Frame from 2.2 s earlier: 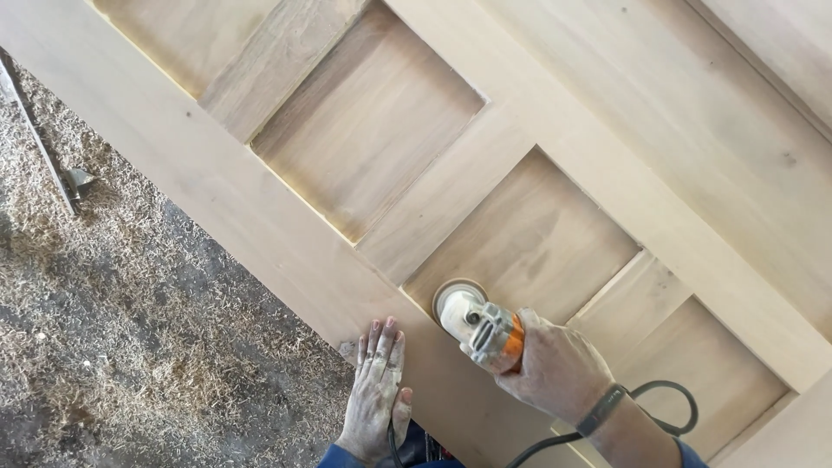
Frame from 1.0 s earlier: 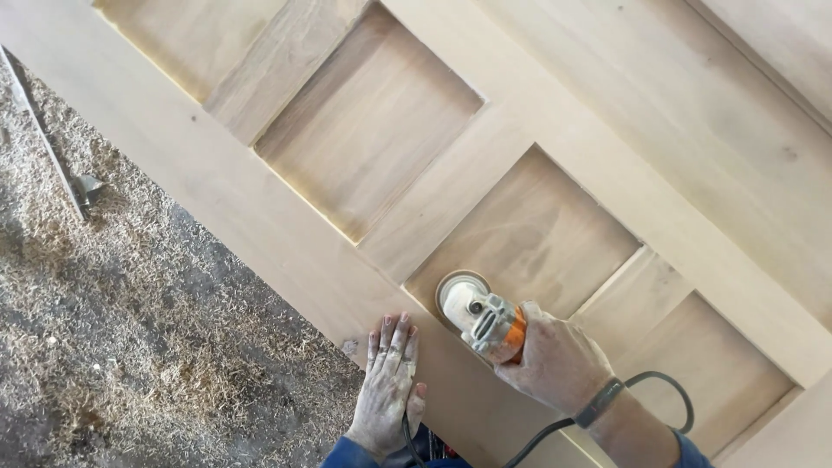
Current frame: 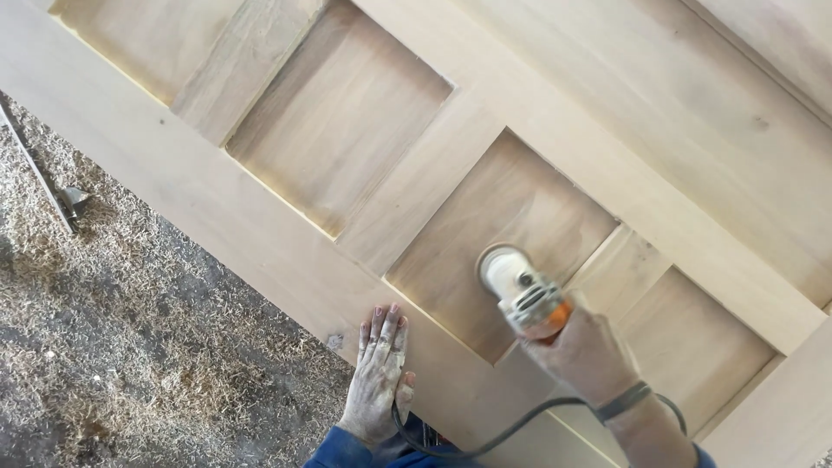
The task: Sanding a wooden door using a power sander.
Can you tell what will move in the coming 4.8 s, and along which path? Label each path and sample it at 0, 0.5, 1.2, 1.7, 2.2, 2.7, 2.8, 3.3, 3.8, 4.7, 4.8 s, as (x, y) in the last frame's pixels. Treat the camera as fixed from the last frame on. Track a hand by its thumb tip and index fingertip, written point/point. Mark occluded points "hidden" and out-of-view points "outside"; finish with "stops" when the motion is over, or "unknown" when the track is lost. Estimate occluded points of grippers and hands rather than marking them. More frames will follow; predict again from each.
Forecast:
orange and white corded power sander: (532, 304) (505, 347) (608, 249) (559, 308) (512, 345) (575, 244) (596, 242) (526, 341) (521, 276) (460, 307) (454, 304)
left hand: (409, 373)/(398, 316) (412, 384)/(402, 320) (433, 397)/(428, 331) (433, 396)/(429, 329) (432, 400)/(428, 334) (431, 398)/(427, 334) (432, 398)/(428, 334) (430, 399)/(420, 333) (425, 397)/(414, 330) (420, 400)/(398, 330) (418, 400)/(399, 330)
right hand: (517, 330)/(542, 302) (508, 375)/(532, 347) (584, 278)/(613, 247) (550, 341)/(582, 314) (522, 378)/(541, 344) (559, 279)/(588, 252) (571, 273)/(600, 242) (528, 369)/(554, 341) (514, 314)/(540, 283) (470, 341)/(497, 309) (465, 339)/(491, 306)

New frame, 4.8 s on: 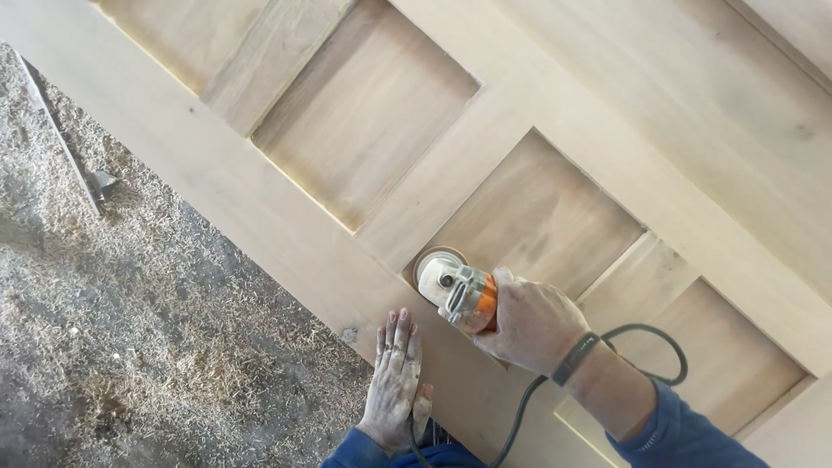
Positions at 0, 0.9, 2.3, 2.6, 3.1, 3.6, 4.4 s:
orange and white corded power sander: (467, 296) (590, 219) (616, 246) (566, 228) (476, 316) (585, 293) (339, 189)
left hand: (428, 392)/(410, 321) (433, 386)/(425, 322) (435, 391)/(427, 326) (431, 392)/(420, 324) (424, 390)/(406, 322) (422, 396)/(419, 336) (141, 243)/(191, 227)
right hand: (476, 332)/(504, 300) (572, 253)/(605, 228) (591, 276)/(619, 248) (545, 260)/(578, 235) (488, 351)/(513, 321) (565, 322)/(593, 293) (333, 220)/(363, 187)

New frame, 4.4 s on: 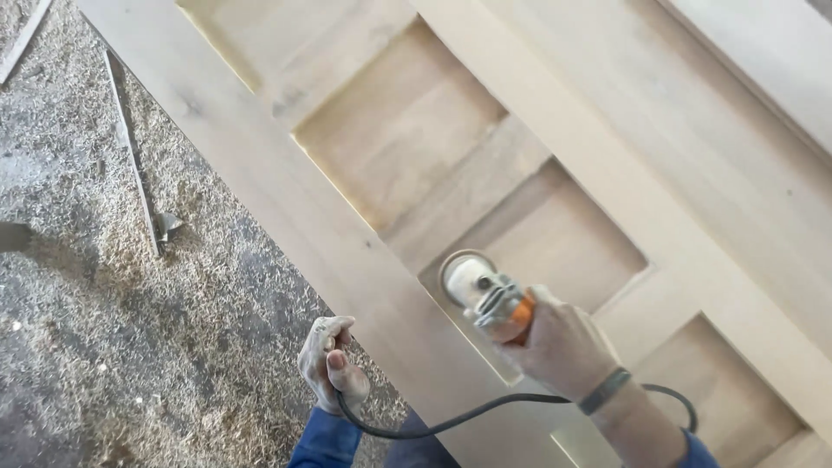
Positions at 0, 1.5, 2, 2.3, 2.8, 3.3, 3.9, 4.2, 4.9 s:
orange and white corded power sander: (498, 307) (523, 189) (451, 264) (515, 240) (615, 161) (533, 181) (467, 225) (572, 150) (457, 229)
left hand: (329, 346)/(350, 319) (395, 274)/(383, 241) (388, 277)/(369, 236) (418, 286)/(416, 239) (415, 286)/(417, 244) (406, 277)/(384, 231) (425, 312)/(413, 254) (439, 315)/(440, 255) (399, 322)/(379, 267)
right hand: (492, 340)/(521, 309) (509, 219)/(538, 197) (455, 292)/(482, 268) (506, 270)/(537, 247) (593, 189)/(615, 178) (517, 209)/(544, 187) (470, 254)/(495, 228) (556, 182)/(576, 163) (460, 256)/(488, 237)

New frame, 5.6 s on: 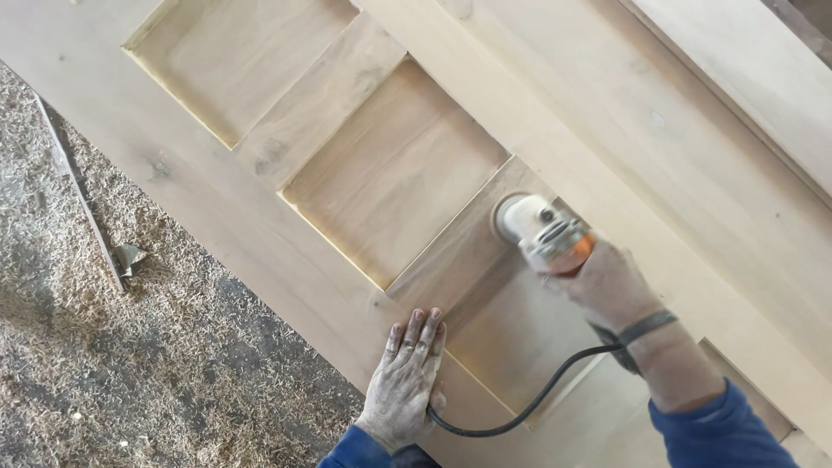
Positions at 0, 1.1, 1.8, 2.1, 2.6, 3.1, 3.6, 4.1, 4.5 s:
orange and white corded power sander: (555, 242) (450, 316) (528, 365) (509, 349) (521, 322) (500, 339) (535, 294) (590, 264) (523, 317)
left hand: (438, 387)/(437, 321) (394, 440)/(375, 376) (422, 433)/(413, 373) (433, 433)/(428, 370) (432, 434)/(427, 370) (432, 433)/(427, 370) stops
right hand: (540, 279)/(567, 249) (449, 350)/(481, 323) (526, 401)/(543, 363) (509, 380)/(527, 346) (528, 356)/(546, 321) (509, 372)/(529, 343) (539, 328)/(561, 298) (575, 296)/(600, 270) (518, 351)/(544, 323)

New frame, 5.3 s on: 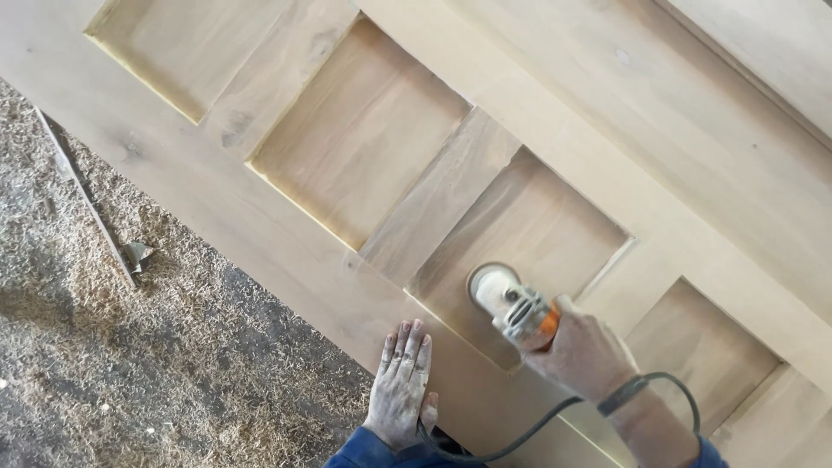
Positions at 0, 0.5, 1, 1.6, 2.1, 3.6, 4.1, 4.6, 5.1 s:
orange and white corded power sander: (524, 316) (587, 238) (568, 295) (524, 356) (582, 292) (587, 280) (516, 274) (513, 348) (497, 300)
right hand: (524, 352)/(552, 325) (568, 266)/(592, 244) (548, 321)/(574, 292) (529, 385)/(551, 357) (568, 327)/(596, 306) (568, 315)/(592, 296) (506, 301)/(534, 274) (516, 377)/(540, 355) (500, 334)/(526, 303)

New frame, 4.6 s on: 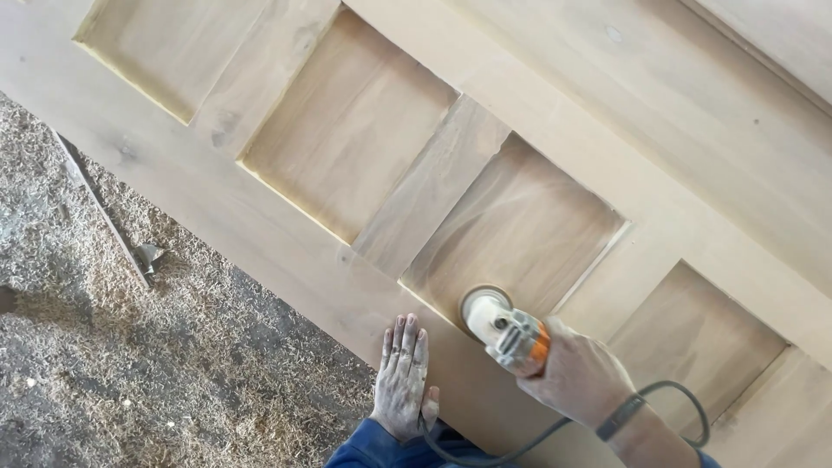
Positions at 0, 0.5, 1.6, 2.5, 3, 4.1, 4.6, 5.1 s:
orange and white corded power sander: (517, 341) (499, 293) (554, 199) (608, 262) (541, 326) (561, 313) (532, 287) (543, 230)
left hand: (433, 387)/(418, 328) (434, 391)/(418, 328) (435, 390)/(421, 328) (440, 388)/(426, 324) (440, 389)/(424, 327) (439, 381)/(425, 322) (444, 390)/(436, 327) (444, 391)/(435, 329)
right hand: (521, 370)/(545, 347) (503, 327)/(529, 295) (541, 234)/(566, 210) (588, 291)/(621, 269) (540, 353)/(567, 329) (556, 348)/(588, 322) (531, 327)/(558, 300) (532, 262)/(563, 237)

